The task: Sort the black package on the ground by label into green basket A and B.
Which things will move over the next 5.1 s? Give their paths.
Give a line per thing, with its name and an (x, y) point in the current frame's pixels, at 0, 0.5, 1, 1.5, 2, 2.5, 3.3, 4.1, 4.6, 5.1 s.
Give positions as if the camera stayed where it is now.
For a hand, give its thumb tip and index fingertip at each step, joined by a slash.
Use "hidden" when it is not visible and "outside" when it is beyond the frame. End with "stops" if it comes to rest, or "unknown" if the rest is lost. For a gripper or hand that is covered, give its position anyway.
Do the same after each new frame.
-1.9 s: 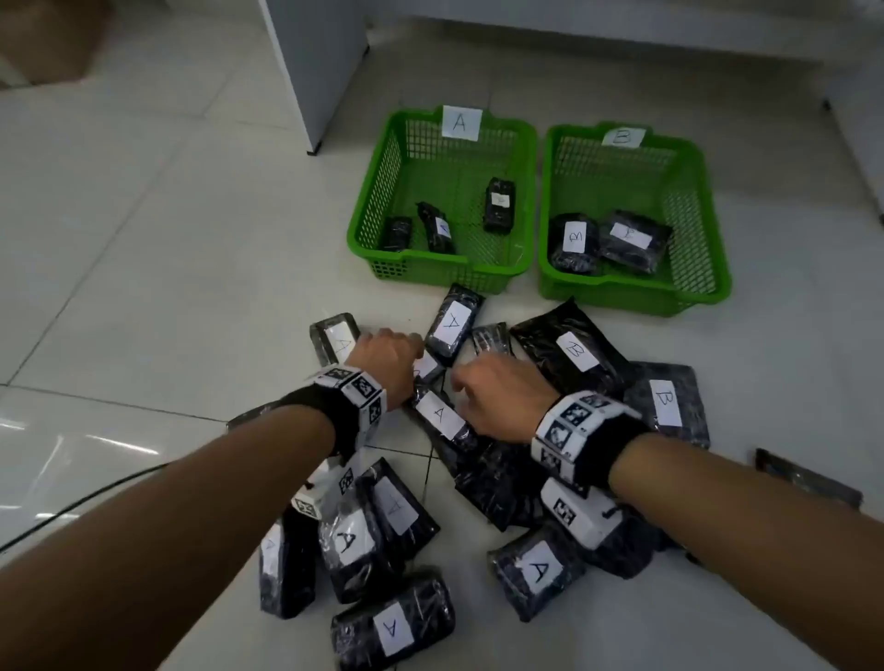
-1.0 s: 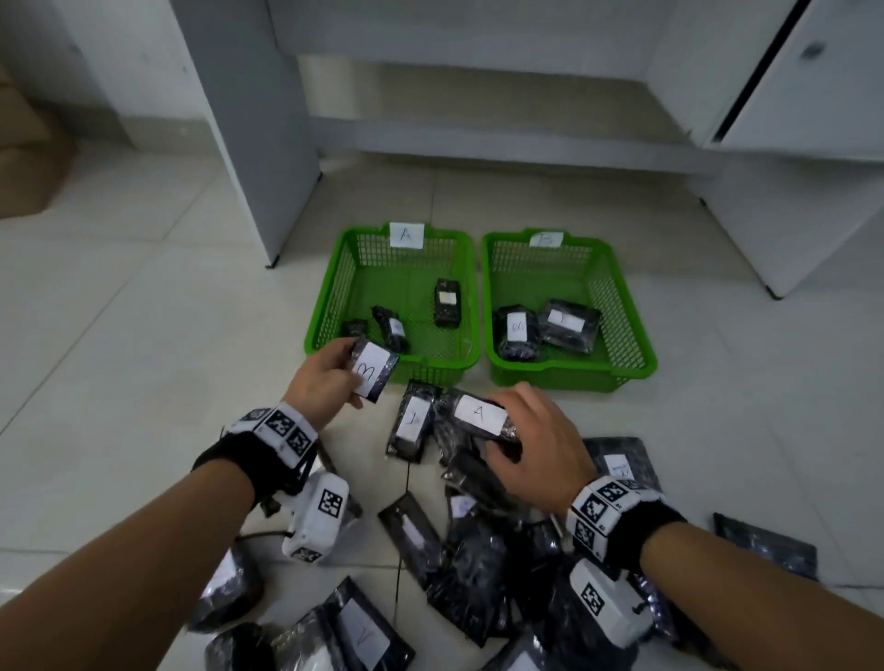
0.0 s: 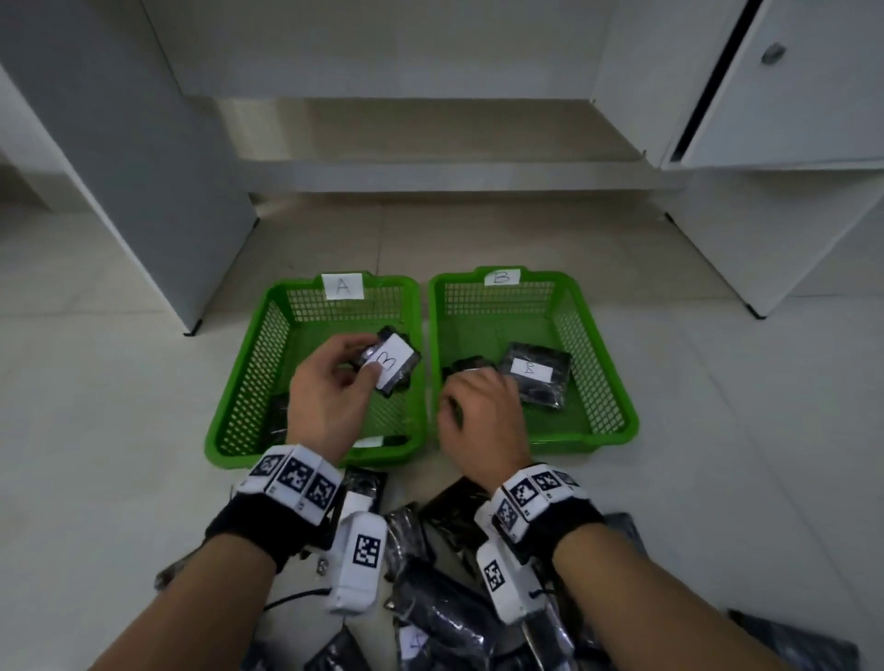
small black package labeled B: (391, 361) (495, 417) (517, 419) (517, 419) hidden hidden hidden hidden hidden hidden
oblong black package labeled A: (359, 498) (359, 498) (359, 498) (353, 519) (399, 528) (367, 374) hidden (372, 403) stops
large black pouch labeled B: (457, 512) (457, 512) (457, 512) (485, 518) (534, 509) (525, 347) (501, 369) stops
flat square black package labeled B: (622, 530) (622, 530) (622, 530) (622, 530) (622, 530) (622, 530) (622, 530) (605, 560) (580, 369) (549, 383)
slim shiny package labeled B: hidden (534, 613) (534, 613) (534, 613) (534, 613) (534, 613) (534, 613) (529, 543) (472, 419) (470, 363)
left hand: (373, 366)/(377, 340) (495, 427)/(480, 397) (475, 519)/(465, 487) (347, 529)/(314, 501) (399, 566)/(387, 545) (357, 387)/(369, 372) (426, 420)/(414, 412) (522, 570)/(513, 541) (473, 461)/(456, 407) (478, 391)/(470, 368)
right hand: (446, 404)/(446, 414) (546, 435)/(545, 446) (554, 492)/(555, 470) (490, 561)/(521, 489) (556, 508)/(555, 464) (547, 376)/(547, 334) (527, 393)/(530, 380) (607, 552)/(624, 533) (600, 386)/(614, 355) (562, 406)/(559, 384)

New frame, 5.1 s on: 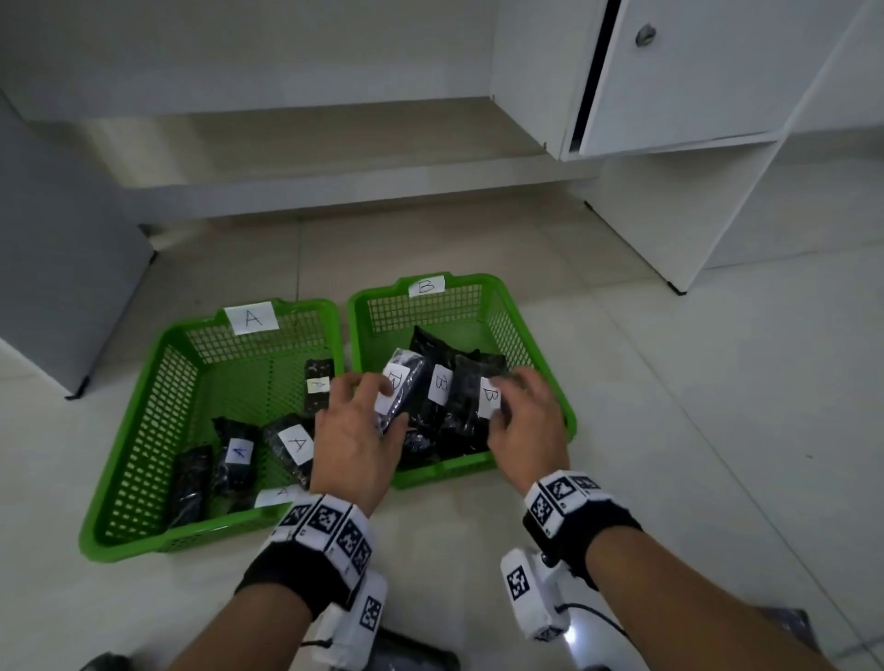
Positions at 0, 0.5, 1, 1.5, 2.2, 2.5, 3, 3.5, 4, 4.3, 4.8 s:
flat square black package labeled B: (482, 396) (484, 401) (486, 422) stops
slim shiny package labeled B: (396, 386) (412, 403) stops
black wrapped package labeled B: outside outside outside outside (574, 550) (510, 519) (482, 393) (496, 376) (517, 380) stops
oblong black package labeled B: hidden hidden outside outside (429, 581) (338, 566) (369, 401) (413, 390) (435, 413) stops
shiny wrapped package labeled B: (410, 654) (410, 654) (410, 654) (410, 654) (410, 654) (410, 654) (410, 654) (410, 654) (410, 654) (365, 665) (393, 649)
left hand: (405, 418)/(392, 394) (433, 440)/(413, 411) outside outside (420, 608)/(410, 584) (341, 614)/(318, 559) (373, 440)/(349, 386) (425, 409)/(405, 366) (409, 434)/(399, 421) outside outside
right hand: (499, 417)/(494, 393) (484, 407)/(484, 393) outside/(578, 657) outside/(606, 612) (576, 562)/(551, 546) (515, 531)/(492, 499) (481, 431)/(484, 375) (496, 400)/(515, 372) (473, 443)/(474, 419) outside/(372, 633) outside/(402, 631)

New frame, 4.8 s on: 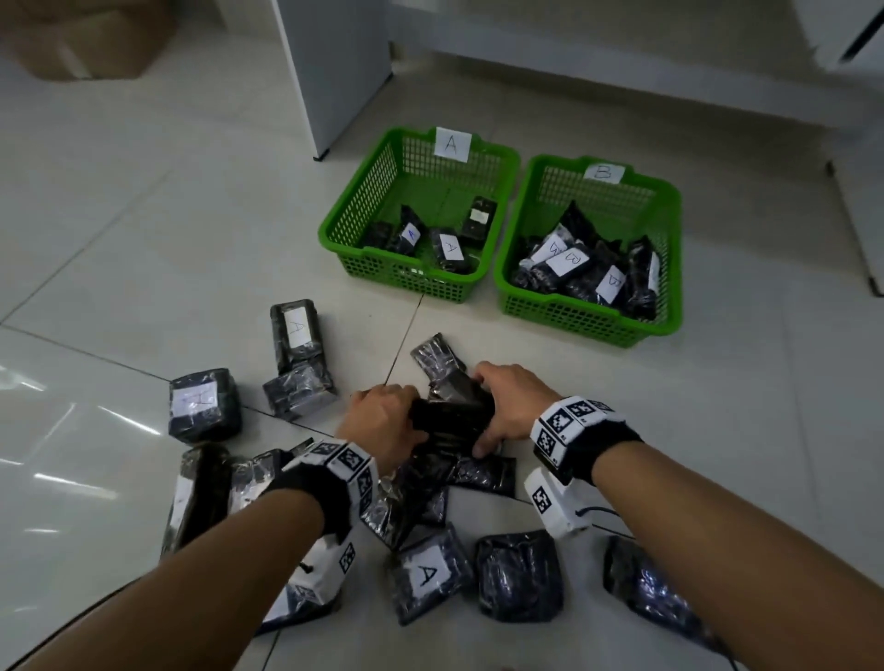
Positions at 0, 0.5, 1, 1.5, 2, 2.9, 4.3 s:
shiny wrapped package labeled B: (463, 392) (500, 351) (504, 307) (617, 223) (605, 231) (614, 241) (614, 241)
flat black package labeled B: (442, 416) (405, 362) (401, 316) (516, 209) (546, 223) (543, 232) (543, 232)
small flat package with blue A: hidden (444, 418) (444, 418) (444, 418) (444, 418) (444, 418) (397, 352)
left hand: (423, 427)/(417, 405) (380, 379)/(373, 376) (410, 371)/(379, 343) (510, 254)/(494, 223) (565, 240)/(550, 218) (411, 352)/(413, 358) (383, 361)/(389, 336)
right hand: (473, 457)/(473, 383) (519, 378)/(486, 349) (484, 322)/(489, 293) (603, 234)/(636, 204) (601, 232)/(613, 242) (469, 356)/(471, 352) (463, 369)/(464, 349)

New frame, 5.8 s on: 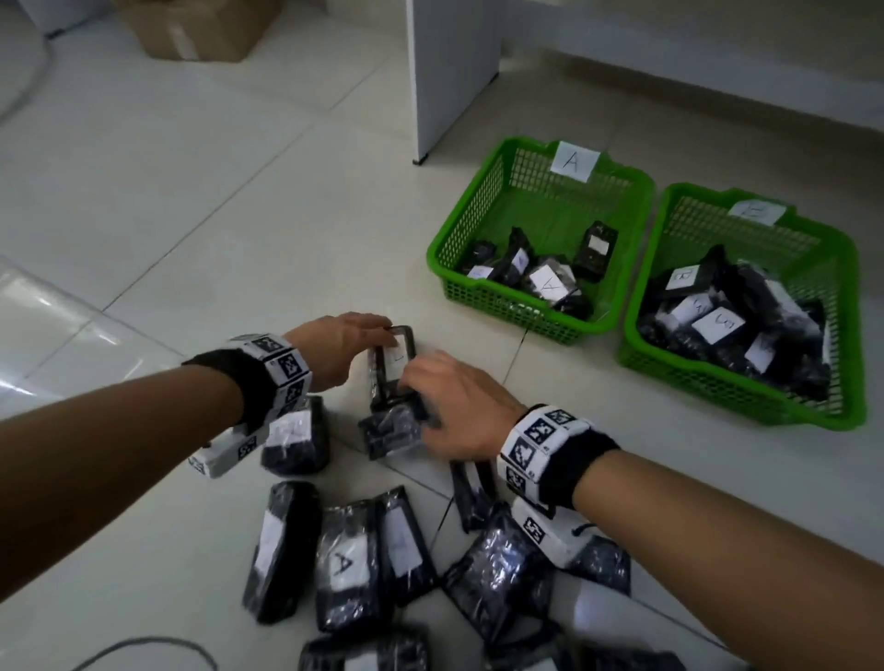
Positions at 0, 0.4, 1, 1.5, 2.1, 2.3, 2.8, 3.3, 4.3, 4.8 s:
black box package with faint A: (392, 362) (391, 379) (404, 302) (499, 204) (502, 244) (482, 249) stops
chunky shiny package labeled A: (394, 427) (429, 414) (507, 313) (557, 274) (548, 284) stops
square black package with red A: (294, 436) (294, 436) (294, 436) (294, 436) (294, 436) (294, 436) (318, 439) (359, 368) (547, 226) (542, 231)
slim flat black labeled package: (474, 491) (474, 491) (474, 491) (474, 491) (474, 491) (474, 491) (458, 471) (464, 379) (619, 248) (608, 264)
left hand: (336, 353)/(395, 335) (365, 392)/(398, 344) (395, 332)/(392, 283) (493, 228)/(485, 199) (489, 245)/(474, 250) (410, 288)/(402, 277) (337, 475)/(310, 403) (349, 406)/(348, 339) (544, 243)/(547, 217) (539, 246)/(546, 212)
right hand: (423, 427)/(409, 399) (445, 428)/(435, 391) (513, 358)/(513, 305) (563, 299)/(569, 271) (546, 307)/(550, 279) (485, 352)/(476, 326) (438, 493)/(467, 425) (464, 371)/(451, 374) (607, 254)/(629, 235) (578, 266)/(581, 277)

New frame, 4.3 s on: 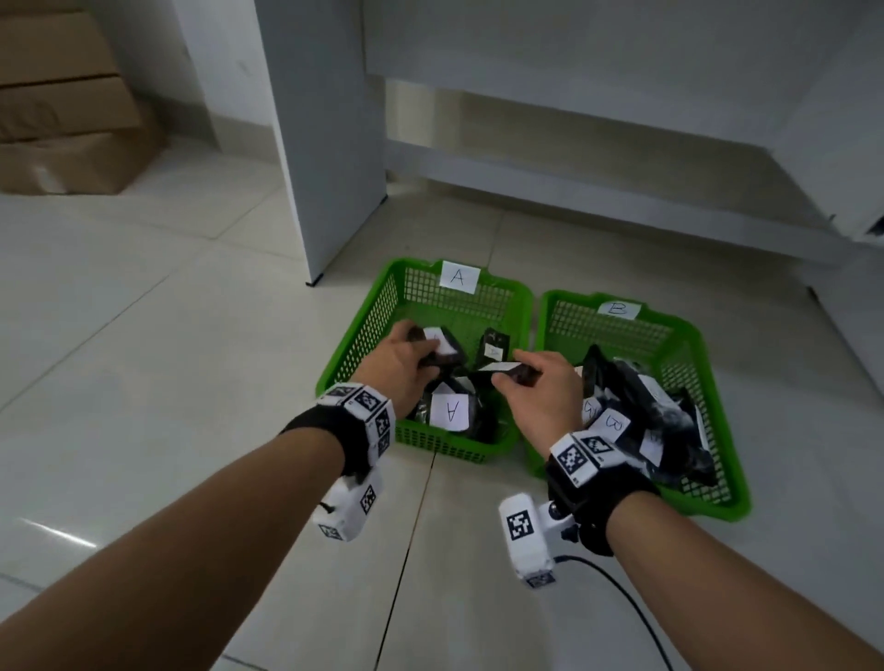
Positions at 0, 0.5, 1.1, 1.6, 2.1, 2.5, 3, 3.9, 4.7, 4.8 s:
square black package with red A: (438, 346) (436, 348) (444, 319) stops
slim flat black labeled package: (504, 369) (495, 391) (480, 422) hidden hidden hidden hidden hidden hidden hidden
long thick black package labeled A: outside outside outside outside outside (200, 594) (390, 337) (418, 374) (409, 383) (409, 383)
thick shiny package with bold A: outside outside outside outside outside (336, 619) (475, 399) (476, 358) stops
left hand: (435, 367)/(435, 339) (432, 368)/(436, 332) (238, 550)/(246, 534) outside outside outside/(175, 590) (382, 377)/(379, 332) (403, 396)/(395, 362) outside outside
right hand: (496, 373)/(513, 351) (470, 388)/(478, 393) (315, 597)/(317, 561) outside outside (371, 651)/(335, 583) (507, 417)/(505, 397) (471, 364)/(494, 346) outside outside

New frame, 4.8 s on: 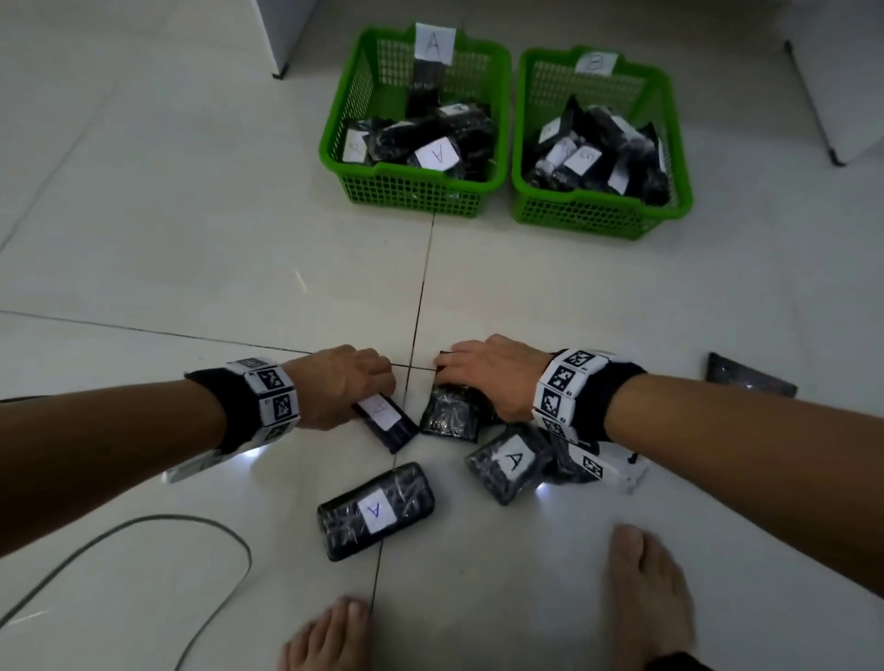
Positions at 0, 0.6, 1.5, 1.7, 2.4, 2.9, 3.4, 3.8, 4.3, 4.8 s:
flat black package with red A: (384, 416) (397, 287) (454, 54) (467, 53) (449, 100) hidden hidden hidden hidden hidden
wide black pouch labeled B: (454, 410) (473, 286) (561, 129) (571, 122) (558, 128) (564, 121) stops
slim flat black package labeled B: (530, 367) (530, 367) (530, 367) (530, 367) (530, 367) (530, 367) (542, 368) (543, 346) (545, 267) (538, 151)
thick square black package labeled B: (569, 461) (569, 461) (569, 461) (569, 461) (569, 461) (569, 461) (569, 461) (583, 415) (637, 281) (612, 185)
left hand: (369, 415)/(389, 393) (379, 304)/(367, 289) (450, 86)/(439, 66) (463, 89)/(453, 68) (448, 124)/(426, 119) (492, 150)/(469, 162) (542, 385)/(536, 339) (520, 351)/(521, 343) (512, 263)/(552, 249) (535, 178)/(540, 138)
right hand: (493, 403)/(440, 381) (500, 274)/(485, 261) (549, 146)/(590, 106) (560, 139)/(597, 105) (551, 138)/(574, 134) (579, 188)/(592, 165) (622, 442)/(596, 381) (608, 440)/(598, 392) (687, 265)/(629, 290) (659, 148)/(618, 173)

